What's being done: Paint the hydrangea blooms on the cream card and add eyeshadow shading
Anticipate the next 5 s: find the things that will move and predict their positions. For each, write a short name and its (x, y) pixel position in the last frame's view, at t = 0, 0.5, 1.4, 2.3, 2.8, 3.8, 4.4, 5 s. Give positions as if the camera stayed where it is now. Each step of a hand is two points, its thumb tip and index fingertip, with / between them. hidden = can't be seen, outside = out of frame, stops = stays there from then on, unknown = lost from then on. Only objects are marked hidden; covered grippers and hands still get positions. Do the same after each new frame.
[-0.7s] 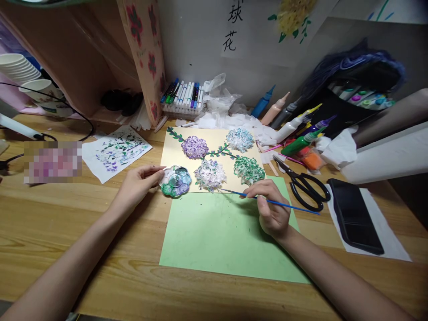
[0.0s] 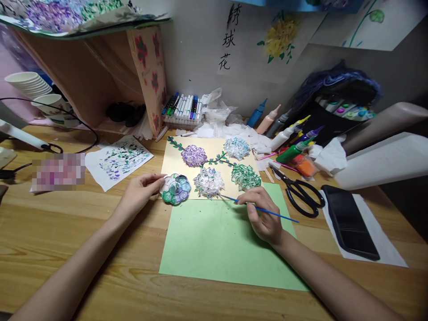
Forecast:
flower-shaped paint palette: (175, 189) (175, 189) (174, 190) (167, 186) (168, 187) (169, 188) (168, 190) (168, 192)
thin blue paintbrush: (259, 209) (261, 212) (263, 212) (207, 211) (204, 206) (205, 206) (207, 208) (210, 210)
left hand: (169, 180)/(169, 177) (168, 180)/(168, 177) (169, 179)/(170, 177) (160, 175)/(163, 173) (160, 176)/(164, 173) (161, 178)/(165, 174) stops
right hand: (249, 205)/(240, 207) (250, 207)/(239, 207) (253, 207)/(242, 209) (197, 207)/(186, 206) (198, 205)/(189, 205) (198, 203)/(189, 203) (199, 202)/(191, 204) (202, 204)/(192, 206)

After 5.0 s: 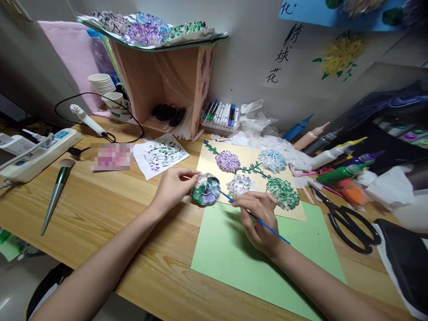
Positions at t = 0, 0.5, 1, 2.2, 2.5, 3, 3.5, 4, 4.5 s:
thin blue paintbrush: (253, 215) (255, 213) (250, 210) (254, 212) (252, 210) (256, 206) (332, 224) (313, 207) (309, 209)
left hand: (201, 177)/(203, 173) (204, 178)/(205, 175) (203, 178)/(204, 175) (203, 178)/(202, 176) (203, 180)/(203, 176) (203, 179)/(203, 175) (206, 179)/(204, 177) stops
right hand: (242, 208)/(233, 207) (243, 205)/(233, 204) (243, 203)/(234, 203) (246, 205)/(236, 207) (244, 205)/(235, 207) (248, 202)/(236, 206) (318, 215)/(306, 212) (306, 204)/(297, 203) (301, 205)/(291, 204)

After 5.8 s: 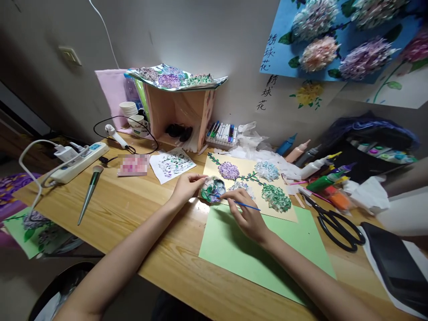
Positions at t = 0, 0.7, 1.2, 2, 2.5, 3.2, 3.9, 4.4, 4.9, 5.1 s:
thin blue paintbrush: (239, 203) (237, 204) (241, 203) (240, 204) (303, 209) (294, 209) (289, 219) (249, 214) (246, 210) (249, 210)
left hand: (210, 179)/(210, 177) (211, 178)/(211, 176) (210, 178)/(211, 176) (211, 180)/(212, 177) (215, 182)/(213, 181) (217, 184)/(213, 184) (213, 180)/(209, 179) stops
right hand: (229, 201)/(221, 200) (229, 201)/(220, 200) (233, 200)/(223, 202) (234, 199)/(224, 202) (299, 206)/(286, 201) (288, 207)/(278, 201) (278, 216)/(269, 207) (243, 212)/(233, 204) (243, 212)/(232, 202) (245, 209)/(234, 200)

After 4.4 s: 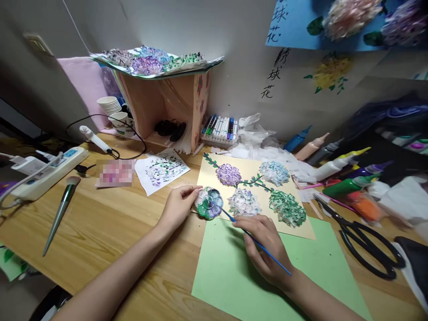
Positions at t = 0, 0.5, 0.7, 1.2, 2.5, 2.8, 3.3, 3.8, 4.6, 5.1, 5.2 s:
thin blue paintbrush: (254, 239) (249, 233) (254, 233) (257, 226) (262, 230) (261, 236) (255, 235) (256, 234) (307, 239) (319, 228) (315, 228)
right hand: (245, 235)/(233, 225) (246, 233)/(231, 221) (248, 231)/(234, 220) (252, 225)/(238, 214) (256, 225)/(240, 217) (254, 231)/(239, 224) (247, 232)/(233, 224) (250, 231)/(235, 225) (294, 232)/(275, 222) (313, 225)/(298, 221) (308, 225)/(294, 220)

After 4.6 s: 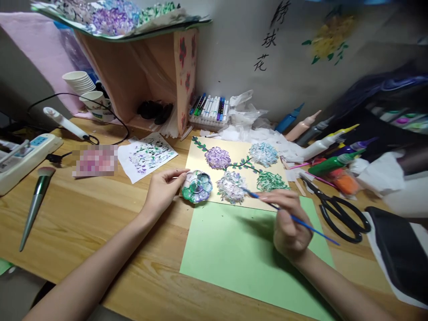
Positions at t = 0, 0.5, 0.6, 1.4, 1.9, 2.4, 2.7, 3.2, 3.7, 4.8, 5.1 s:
thin blue paintbrush: (289, 216) (302, 204) (298, 204) (289, 201) (246, 217) (246, 222) (244, 218) (246, 208) (246, 214) (239, 219) (239, 216)
right hand: (277, 210)/(260, 201) (296, 202)/(282, 199) (292, 202)/(279, 198) (285, 200)/(273, 192) (241, 217)/(227, 211) (240, 217)/(227, 215) (238, 215)/(225, 213) (243, 206)/(227, 209) (242, 211)/(227, 214) (233, 216)/(219, 215) (235, 215)/(221, 217)

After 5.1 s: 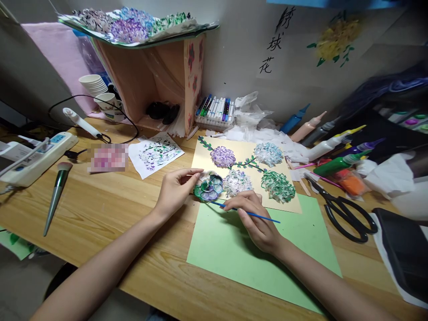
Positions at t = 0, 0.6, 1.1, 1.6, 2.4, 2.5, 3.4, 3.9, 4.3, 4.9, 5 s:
thin blue paintbrush: (243, 211) (246, 209) (320, 197) (292, 193) (304, 210) (289, 221) (250, 210) (251, 204) stops
right hand: (240, 210)/(226, 212) (243, 207)/(229, 210) (309, 190)/(296, 185) (290, 191)/(278, 186) (295, 206)/(282, 200) (276, 215)/(265, 208) (243, 208)/(232, 207) (248, 202)/(234, 205) (248, 205)/(235, 208) (248, 205)/(237, 200) (247, 204)/(235, 201)

